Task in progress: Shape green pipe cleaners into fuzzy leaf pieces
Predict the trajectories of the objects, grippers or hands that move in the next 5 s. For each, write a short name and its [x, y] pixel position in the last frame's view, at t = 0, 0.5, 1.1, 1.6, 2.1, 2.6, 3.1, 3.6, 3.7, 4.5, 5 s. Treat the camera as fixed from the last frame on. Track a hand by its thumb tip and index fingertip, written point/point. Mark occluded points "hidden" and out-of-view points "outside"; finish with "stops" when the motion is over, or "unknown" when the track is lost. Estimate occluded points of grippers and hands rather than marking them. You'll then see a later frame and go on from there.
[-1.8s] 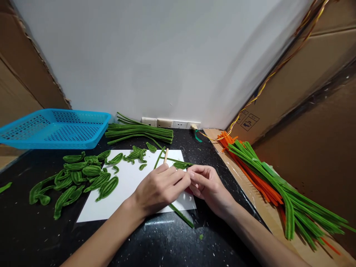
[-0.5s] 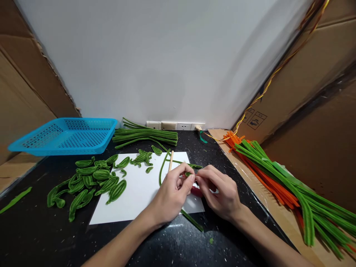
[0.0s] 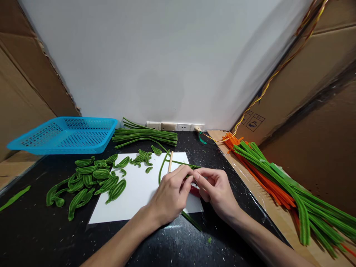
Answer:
left hand: [192, 177]/[194, 185] [193, 178]/[190, 190] [195, 181]/[194, 194] [190, 180]/[189, 185] [189, 173]/[186, 185] [194, 175]/[185, 189] [199, 177]/[189, 192] [197, 181]/[193, 193] [195, 182]/[194, 194] [194, 173]/[189, 187] [195, 178]/[188, 191]
right hand: [191, 174]/[193, 185] [196, 178]/[194, 182] [195, 176]/[199, 188] [193, 177]/[203, 188] [197, 169]/[195, 172] [197, 179]/[191, 178] [198, 178]/[193, 183] [197, 177]/[197, 186] [197, 177]/[198, 187] [199, 173]/[197, 179] [193, 173]/[196, 186]

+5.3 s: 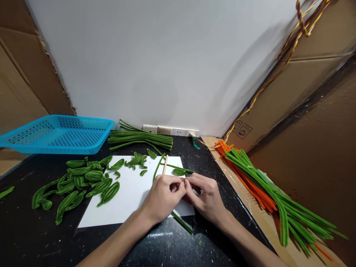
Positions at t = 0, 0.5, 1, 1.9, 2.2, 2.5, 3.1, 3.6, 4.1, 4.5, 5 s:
small green pipe cleaner leaf piece: [184, 179] [183, 178] [183, 177] [183, 172] [178, 166] [169, 161] [169, 161] [180, 169] [186, 179] [187, 180] [188, 177]
red-handled pliers: [187, 195] [187, 195] [187, 195] [187, 195] [187, 195] [182, 188] [193, 180] [202, 184] [206, 183] [200, 183] [200, 184]
left hand: [185, 183]/[176, 196] [183, 180]/[173, 192] [184, 181]/[175, 194] [183, 170]/[187, 173] [182, 166]/[183, 168] [175, 160]/[177, 168] [171, 160]/[169, 159] [184, 170]/[183, 168] [190, 184]/[183, 179] [190, 184]/[181, 180] [191, 180]/[189, 175]
right hand: [185, 182]/[185, 193] [189, 178]/[187, 184] [187, 180]/[185, 184] [188, 178]/[186, 180] [175, 193]/[178, 181] [176, 195]/[177, 183] [194, 184]/[193, 186] [199, 189]/[202, 188] [198, 191]/[201, 189] [196, 195]/[195, 190] [196, 190]/[198, 188]

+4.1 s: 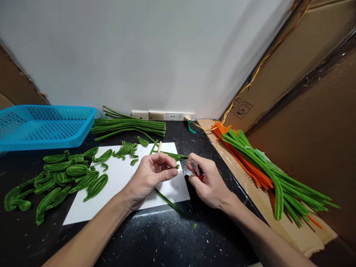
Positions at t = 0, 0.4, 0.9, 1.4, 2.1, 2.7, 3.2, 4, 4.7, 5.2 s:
small green pipe cleaner leaf piece: [177, 166] [178, 167] [179, 164] [182, 172] [184, 174] [185, 176] [182, 175] [181, 172] [179, 170] [179, 169]
red-handled pliers: [197, 171] [190, 172] [191, 171] [191, 171] [189, 174] [192, 175] [189, 173] [190, 172] stops
left hand: [182, 171]/[174, 167] [181, 171]/[171, 167] [182, 167]/[180, 162] [186, 175]/[182, 171] [189, 182]/[181, 177] [189, 183]/[182, 179] [186, 175]/[181, 173] [184, 174]/[179, 170] [182, 172]/[177, 168] [182, 170]/[176, 167]

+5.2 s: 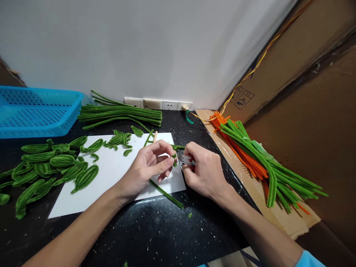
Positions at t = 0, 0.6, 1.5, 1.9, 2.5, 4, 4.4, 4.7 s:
small green pipe cleaner leaf piece: [175, 159] [175, 160] [174, 162] [173, 162] [173, 157] [164, 146] [165, 146] [168, 149]
left hand: [178, 160]/[172, 157] [178, 161]/[173, 158] [178, 161]/[172, 159] [178, 161]/[172, 159] [177, 156]/[171, 155] [165, 146]/[165, 142] [171, 149]/[167, 143] [169, 155]/[169, 147]
right hand: [188, 167]/[190, 163] [188, 166]/[189, 162] [181, 166]/[185, 168] [182, 168]/[185, 171] [181, 164]/[187, 167] [181, 158]/[174, 155] [182, 157]/[176, 155] [183, 156]/[177, 153]

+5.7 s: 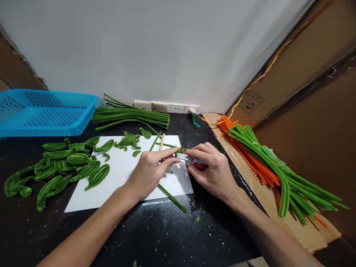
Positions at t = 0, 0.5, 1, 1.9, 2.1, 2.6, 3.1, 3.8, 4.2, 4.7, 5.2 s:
small green pipe cleaner leaf piece: [176, 154] [177, 157] [177, 156] [169, 151] [172, 151] [180, 155] [184, 158] hidden hidden [126, 137] hidden
red-handled pliers: [194, 162] [196, 165] [195, 164] [194, 161] [192, 164] [194, 159] [195, 160] [190, 165] [190, 165] [206, 156] [208, 155]
left hand: [176, 158]/[181, 148] [173, 160]/[182, 153] [175, 160]/[182, 150] [172, 155]/[172, 145] [171, 156]/[174, 147] [182, 162]/[182, 152] [185, 165]/[188, 155] [178, 167]/[186, 158] [179, 167]/[185, 160] [132, 129]/[139, 130] [125, 132]/[135, 133]
right hand: [190, 162]/[182, 157] [191, 163]/[182, 160] [190, 164]/[182, 160] [191, 163]/[183, 160] [188, 165]/[180, 162] [182, 161]/[181, 163] [186, 159]/[182, 156] [184, 166]/[180, 163] [186, 167]/[182, 165] [197, 142]/[195, 150] [207, 136]/[194, 140]

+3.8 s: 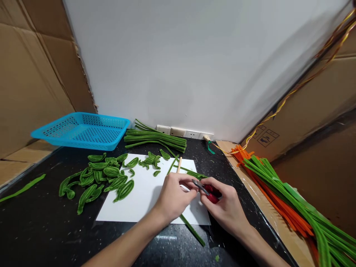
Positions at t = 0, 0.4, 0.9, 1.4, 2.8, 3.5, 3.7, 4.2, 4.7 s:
red-handled pliers: [207, 193] [208, 193] [225, 186] [226, 185] [218, 180] [214, 182] [213, 177] [214, 180] [204, 190]
wooden stick: [179, 165] [179, 165] [179, 165] [179, 165] [189, 178] [187, 182] stops
long green pipe cleaner: [183, 218] [183, 218] [183, 218] [183, 218] [179, 203] stops
short green pipe cleaner: [188, 171] [188, 171] [188, 171] [188, 171] [189, 159] [190, 166] stops
left hand: [196, 193]/[204, 185] [197, 194]/[204, 187] [158, 152]/[164, 153] [152, 153]/[160, 155] [182, 179]/[189, 178] [178, 176]/[179, 175] [176, 174]/[177, 176] [177, 174]/[177, 177] [180, 175]/[181, 179]
right hand: [202, 193]/[198, 189] [204, 195]/[199, 192] [216, 172]/[213, 178] [224, 166]/[212, 169] [211, 175]/[207, 172] [204, 179]/[201, 174] [204, 178]/[202, 170] [206, 178]/[202, 182] [194, 190]/[190, 186]

